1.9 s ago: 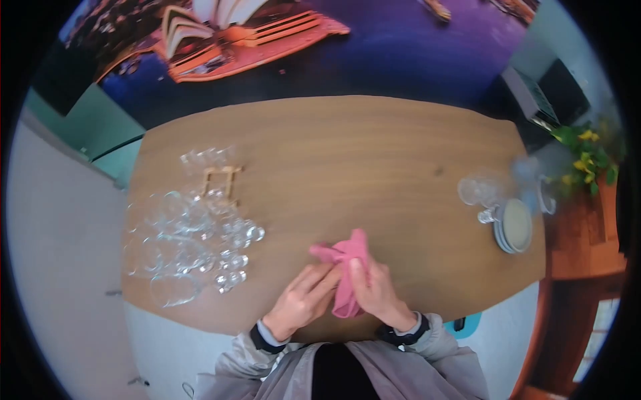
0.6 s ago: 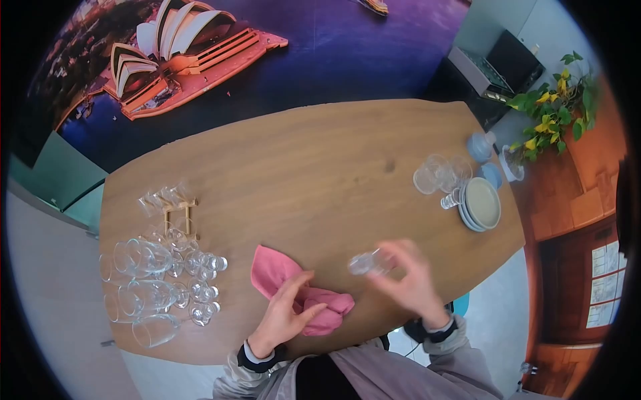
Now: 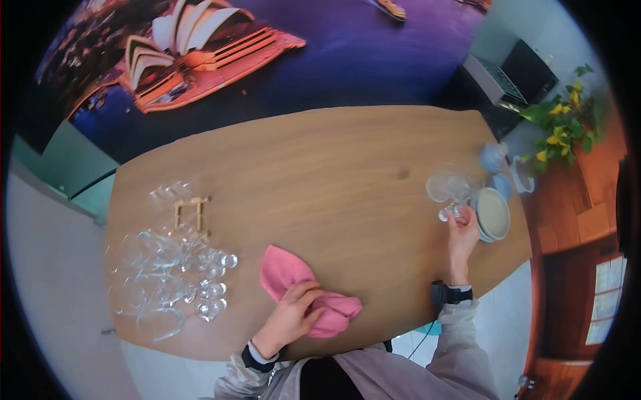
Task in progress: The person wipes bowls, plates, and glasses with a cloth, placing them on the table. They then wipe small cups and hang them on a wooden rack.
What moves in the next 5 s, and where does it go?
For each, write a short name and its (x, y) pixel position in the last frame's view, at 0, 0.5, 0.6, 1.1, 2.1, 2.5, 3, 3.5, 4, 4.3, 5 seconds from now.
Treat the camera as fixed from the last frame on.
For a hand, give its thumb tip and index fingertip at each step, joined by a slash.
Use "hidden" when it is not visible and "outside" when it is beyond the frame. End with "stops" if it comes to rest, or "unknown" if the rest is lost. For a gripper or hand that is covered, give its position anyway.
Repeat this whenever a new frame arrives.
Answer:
pink cloth: (306, 290) (299, 292) (292, 289) (308, 287) (343, 296) (316, 275) (336, 278) (323, 291) (328, 283) stops
clear shot glass: (227, 260) (227, 260) (227, 260) (242, 265) (319, 284) (305, 303) (302, 290) (310, 294) (312, 294) (316, 287) (320, 284)
left hand: (323, 310)/(322, 291) (254, 283)/(245, 268) (234, 274)/(222, 261) (236, 276)/(233, 271) (319, 304)/(310, 280) (316, 306)/(307, 282) (305, 298)/(296, 277) (303, 298)/(300, 281) (299, 308)/(310, 293) (302, 303)/(299, 279) (304, 301)/(305, 282)
right hand: (450, 216)/(463, 207) (335, 300)/(338, 284) (311, 317)/(311, 299) (316, 306)/(320, 299) (319, 288)/(308, 260) (315, 292)/(314, 277) (351, 273)/(350, 269) (321, 310)/(315, 293) (320, 303)/(319, 300) (323, 295)/(319, 289) (321, 295)/(321, 292)

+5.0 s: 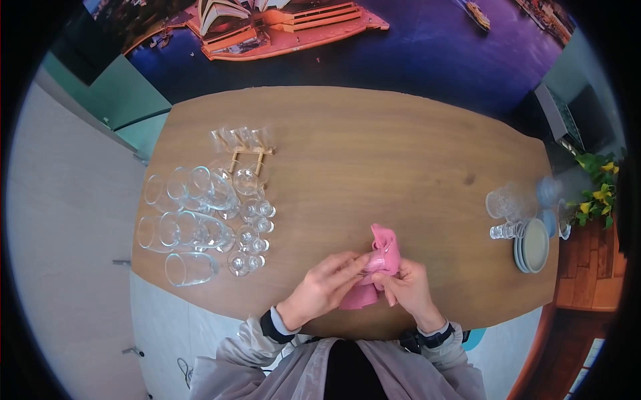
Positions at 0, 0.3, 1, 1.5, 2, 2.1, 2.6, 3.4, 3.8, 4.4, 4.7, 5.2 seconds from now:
pink cloth: (379, 265) (378, 265) (376, 277) (367, 270) (374, 280) (375, 275) (374, 281) (368, 277) (372, 272) (372, 272) (372, 272) (366, 268)
clear shot glass: (372, 265) (366, 266) (362, 264) (368, 277) (370, 264) (363, 259) (348, 271) (359, 273) (454, 240) (487, 228) stops
left hand: (356, 278)/(365, 259) (355, 282)/(361, 263) (353, 276)/(364, 258) (366, 286)/(373, 265) (351, 280)/(369, 263) (351, 275)/(364, 257) (340, 259)/(348, 275) (354, 288)/(357, 262) (353, 283)/(357, 265) (346, 278)/(349, 271) (322, 279)/(325, 272) (261, 270)/(242, 256)
right hand: (374, 276)/(373, 273) (372, 279)/(370, 276) (384, 258)/(380, 258) (379, 254)/(374, 253) (403, 248)/(378, 250) (397, 255)/(380, 252) (366, 287)/(369, 275) (382, 292)/(386, 256) (460, 249)/(473, 232) (491, 230)/(503, 220) (493, 233)/(503, 222) (372, 278)/(385, 250)

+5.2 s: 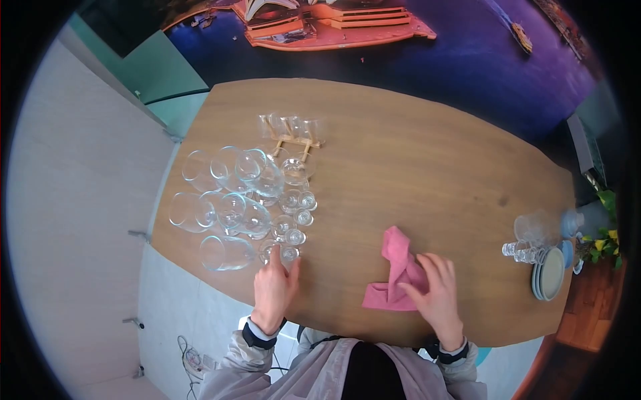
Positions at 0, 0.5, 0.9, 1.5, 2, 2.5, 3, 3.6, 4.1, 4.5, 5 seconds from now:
pink cloth: (398, 273) (410, 267) (394, 276) (392, 306) (398, 268) (400, 272) (406, 272) (407, 275) (407, 276) (407, 270) (404, 267)
clear shot glass: (288, 254) (320, 265) (386, 282) (406, 282) (390, 275) (396, 271) (399, 265) (404, 267) (406, 265) (404, 269) (402, 275)
left hand: (296, 263)/(278, 246) (324, 272)/(311, 258) (394, 290)/(399, 267) (405, 291)/(411, 267) (397, 282)/(398, 261) (398, 281)/(403, 258) (400, 271)/(401, 253) (398, 272)/(400, 258) (393, 279)/(397, 256) (395, 274)/(401, 254) (394, 281)/(405, 267)
right hand: (406, 284)/(423, 258) (425, 269)/(432, 254) (398, 286)/(401, 268) (424, 262)/(403, 272) (404, 282)/(410, 261) (404, 277)/(412, 257) (410, 268)/(421, 251) (412, 272)/(425, 258) (413, 273)/(426, 257) (410, 276)/(423, 258) (408, 282)/(421, 265)

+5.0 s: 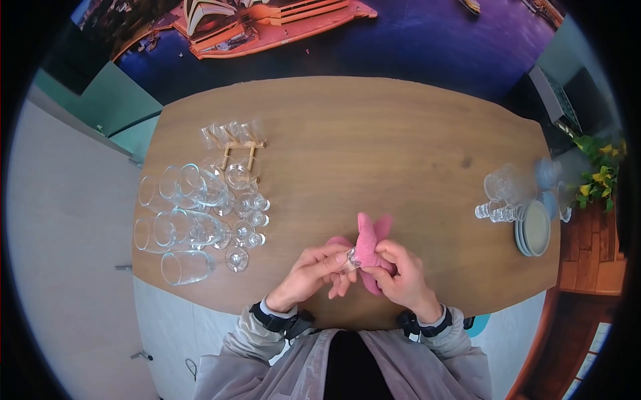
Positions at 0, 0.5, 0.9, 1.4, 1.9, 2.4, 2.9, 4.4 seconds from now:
pink cloth: (370, 250) (359, 236) (350, 250) (363, 265) (363, 265) (363, 265) (349, 256) (356, 235)
clear shot glass: (351, 260) (337, 258) (339, 252) (461, 242) (511, 235) stops
clear shot glass: (255, 240) (255, 240) (255, 240) (255, 240) (255, 240) (255, 240) (255, 240) (349, 252)
left hand: (348, 267)/(359, 251) (336, 270)/(342, 248) (334, 264)/(338, 244) (356, 262)/(359, 246) (346, 255)/(350, 248) (283, 257)/(281, 247) (260, 247)/(245, 233) (355, 262)/(350, 238)
right hand: (366, 266)/(375, 245) (359, 271)/(365, 240) (354, 275)/(363, 245) (460, 251)/(480, 232) (510, 237)/(521, 231) (494, 241)/(503, 232) (348, 264)/(356, 248) (359, 267)/(364, 248)

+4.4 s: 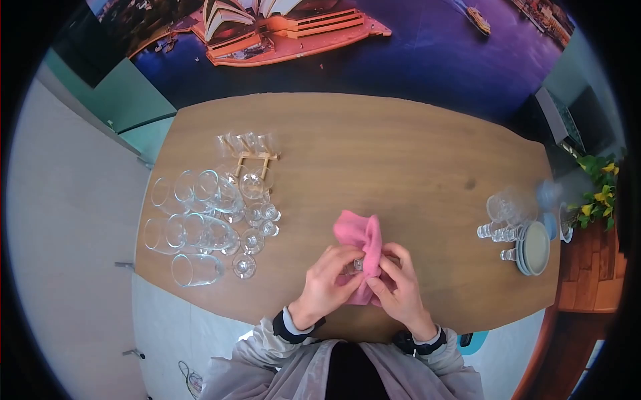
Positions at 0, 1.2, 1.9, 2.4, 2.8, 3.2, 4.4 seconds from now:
pink cloth: (364, 250) (374, 281) (376, 275) (378, 274) (371, 278) (370, 268) (368, 280)
clear shot glass: (358, 265) (375, 268) (375, 269) (370, 271) (379, 268) (363, 280) (501, 255)
left hand: (364, 274)/(361, 251) (365, 281)/(370, 267) (369, 277)/(376, 257) (365, 281)/(372, 261) (362, 280)/(373, 259) (344, 293)/(350, 271) (350, 280)/(352, 274)
right hand: (367, 280)/(373, 261) (380, 280)/(384, 273) (379, 277)/(382, 273) (376, 279)/(380, 277) (374, 279)/(371, 278) (373, 277)/(370, 265) (498, 257)/(506, 258)

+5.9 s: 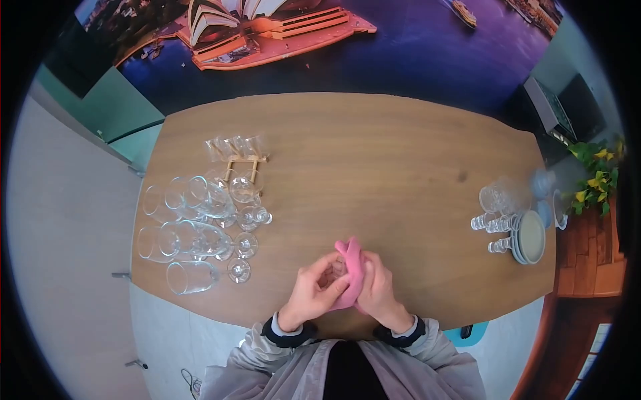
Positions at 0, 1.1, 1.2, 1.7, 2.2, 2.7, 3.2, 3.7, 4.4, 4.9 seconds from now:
pink cloth: (350, 272) (359, 282) (363, 283) (367, 277) (370, 275) (373, 277) (371, 282) (369, 279) (366, 290) (363, 295)
clear shot glass: (335, 270) (350, 280) (353, 281) (350, 267) (357, 272) (365, 271) (367, 274) (360, 275) (367, 268) (353, 279)
left hand: (347, 278)/(347, 256) (358, 288)/(355, 265) (360, 292)/(357, 270) (360, 280)/(358, 259) (362, 280)/(360, 268) (357, 280)/(360, 262) (354, 276)/(360, 268) (349, 274)/(357, 268) (356, 283)/(361, 272) (344, 291)/(341, 270)
right hand: (355, 265)/(353, 254) (369, 264)/(365, 260) (377, 262)/(367, 264) (379, 268)/(379, 255) (367, 284)/(367, 272) (373, 281)/(375, 268) (369, 286)/(371, 273) (363, 289)/(372, 274) (371, 279)/(367, 268) (364, 293)/(369, 270)

